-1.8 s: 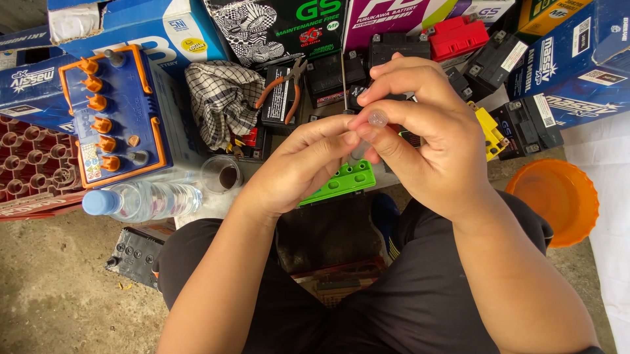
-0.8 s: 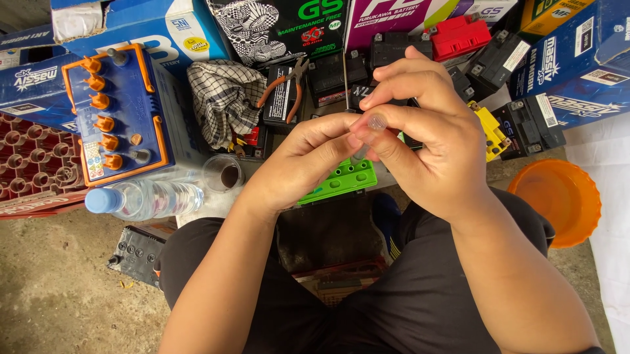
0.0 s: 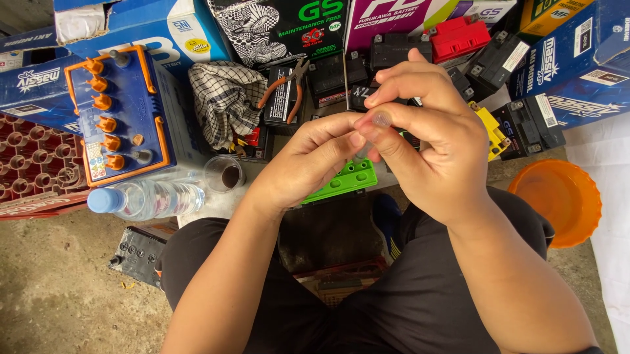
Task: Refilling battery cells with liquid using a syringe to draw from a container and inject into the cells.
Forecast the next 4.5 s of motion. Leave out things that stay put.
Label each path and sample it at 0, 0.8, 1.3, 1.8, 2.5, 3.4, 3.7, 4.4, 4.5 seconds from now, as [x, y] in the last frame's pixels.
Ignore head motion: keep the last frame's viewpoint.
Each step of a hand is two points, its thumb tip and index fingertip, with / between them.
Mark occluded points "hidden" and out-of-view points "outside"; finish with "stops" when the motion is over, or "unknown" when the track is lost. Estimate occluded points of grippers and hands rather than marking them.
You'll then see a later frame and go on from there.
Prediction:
clear plastic syringe: [369, 141] [368, 140] [368, 140] [365, 138] [363, 133] [364, 134] [367, 131] stops
left hand: [362, 137]/[383, 139] [360, 138]/[382, 137] [358, 138]/[385, 128] [355, 139]/[373, 102] [363, 150]/[379, 130] [372, 155]/[377, 116] [370, 149]/[378, 113] [368, 135]/[385, 117] [367, 138]/[386, 117]
right hand: [367, 121]/[366, 121] [367, 125]/[363, 120] [367, 118]/[358, 119] [362, 117]/[357, 121] [358, 121]/[356, 118] [365, 105]/[364, 106] [369, 100]/[369, 99] [354, 105]/[357, 104] [355, 115]/[339, 100]

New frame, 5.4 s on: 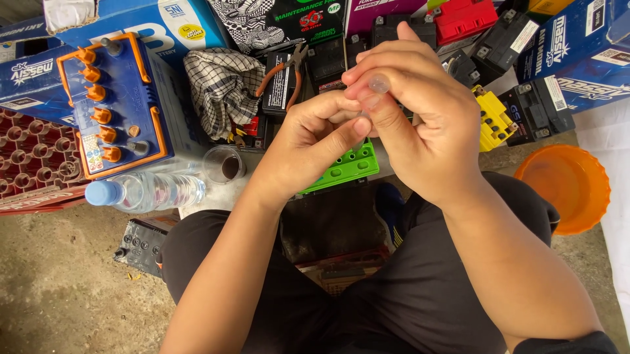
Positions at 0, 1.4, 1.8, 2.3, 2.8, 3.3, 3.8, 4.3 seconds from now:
clear plastic syringe: [366, 113] [364, 112] [363, 114] [363, 117] [365, 119] [364, 122] [361, 124] [293, 121]
left hand: [364, 126]/[376, 113] [359, 132]/[371, 117] [359, 134]/[371, 120] [360, 135]/[373, 124] [359, 137]/[366, 122] [361, 140]/[377, 118] [360, 142]/[375, 123] [305, 135]/[321, 129]
right hand: [364, 87]/[351, 94] [362, 76]/[350, 91] [363, 79]/[350, 94] [361, 85]/[351, 103] [363, 88]/[353, 99] [360, 92]/[348, 103] [355, 102]/[343, 110] [457, 151]/[493, 88]

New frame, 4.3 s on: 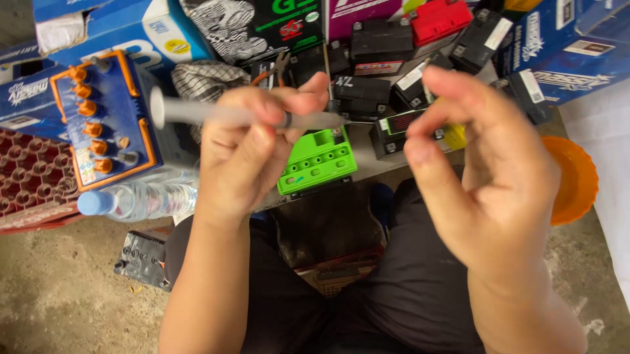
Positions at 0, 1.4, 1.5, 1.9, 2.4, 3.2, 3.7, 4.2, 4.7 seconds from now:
clear plastic syringe: [254, 116] [594, 252] [584, 249] [563, 242] [565, 241] [564, 239] [561, 238] [531, 220] [504, 181]
left hand: [266, 129]/[281, 123] [557, 247]/[629, 234] [557, 234]/[609, 217] [572, 235]/[605, 215] [575, 235]/[602, 218] [573, 233]/[605, 224] [563, 230]/[596, 213] [466, 218]/[473, 196] [359, 167]/[371, 151]
right hand: [412, 137]/[435, 77] [555, 267]/[590, 231] [548, 258]/[569, 228] [540, 242]/[542, 224] [541, 240]/[539, 227] [544, 242]/[538, 230] [538, 238]/[534, 232] [514, 237]/[520, 214] [507, 194]/[509, 177]

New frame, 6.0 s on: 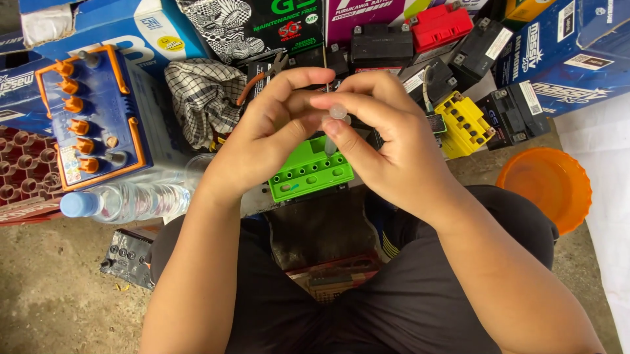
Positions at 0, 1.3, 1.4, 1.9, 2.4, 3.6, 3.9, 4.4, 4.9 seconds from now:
left hand: [313, 119]/[329, 78] [324, 129]/[347, 126] [321, 133]/[349, 123] [328, 130]/[347, 117] [329, 134]/[345, 128] [319, 143]/[341, 136] [319, 144]/[341, 137] [321, 140]/[342, 137] [319, 127]/[333, 127]
right hand: [330, 123]/[315, 97] [329, 129]/[314, 119] [329, 126]/[319, 120] [326, 112]/[321, 106] [326, 100]/[323, 97] [321, 102]/[320, 98] [319, 102]/[318, 99] [325, 95]/[319, 92] [321, 103]/[309, 95]

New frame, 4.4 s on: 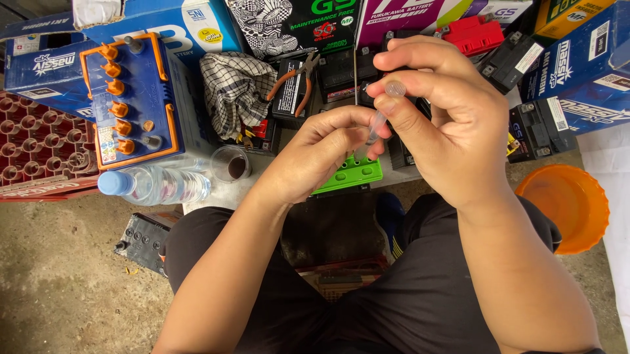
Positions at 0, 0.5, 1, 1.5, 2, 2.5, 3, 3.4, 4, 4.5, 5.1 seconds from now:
clear plastic syringe: [376, 125] [370, 123] [372, 115] [373, 111] [370, 114] stops
left hand: [362, 137]/[384, 136] [362, 124]/[377, 125] [357, 120]/[386, 114] [358, 122]/[386, 115] [359, 122]/[382, 118] stops
right hand: [381, 92]/[373, 89] [376, 99]/[362, 92] [381, 78]/[362, 79] [384, 71]/[365, 70] [378, 76]/[361, 75] [377, 74]/[359, 79] [378, 75]/[359, 84] [377, 76]/[360, 84] stops

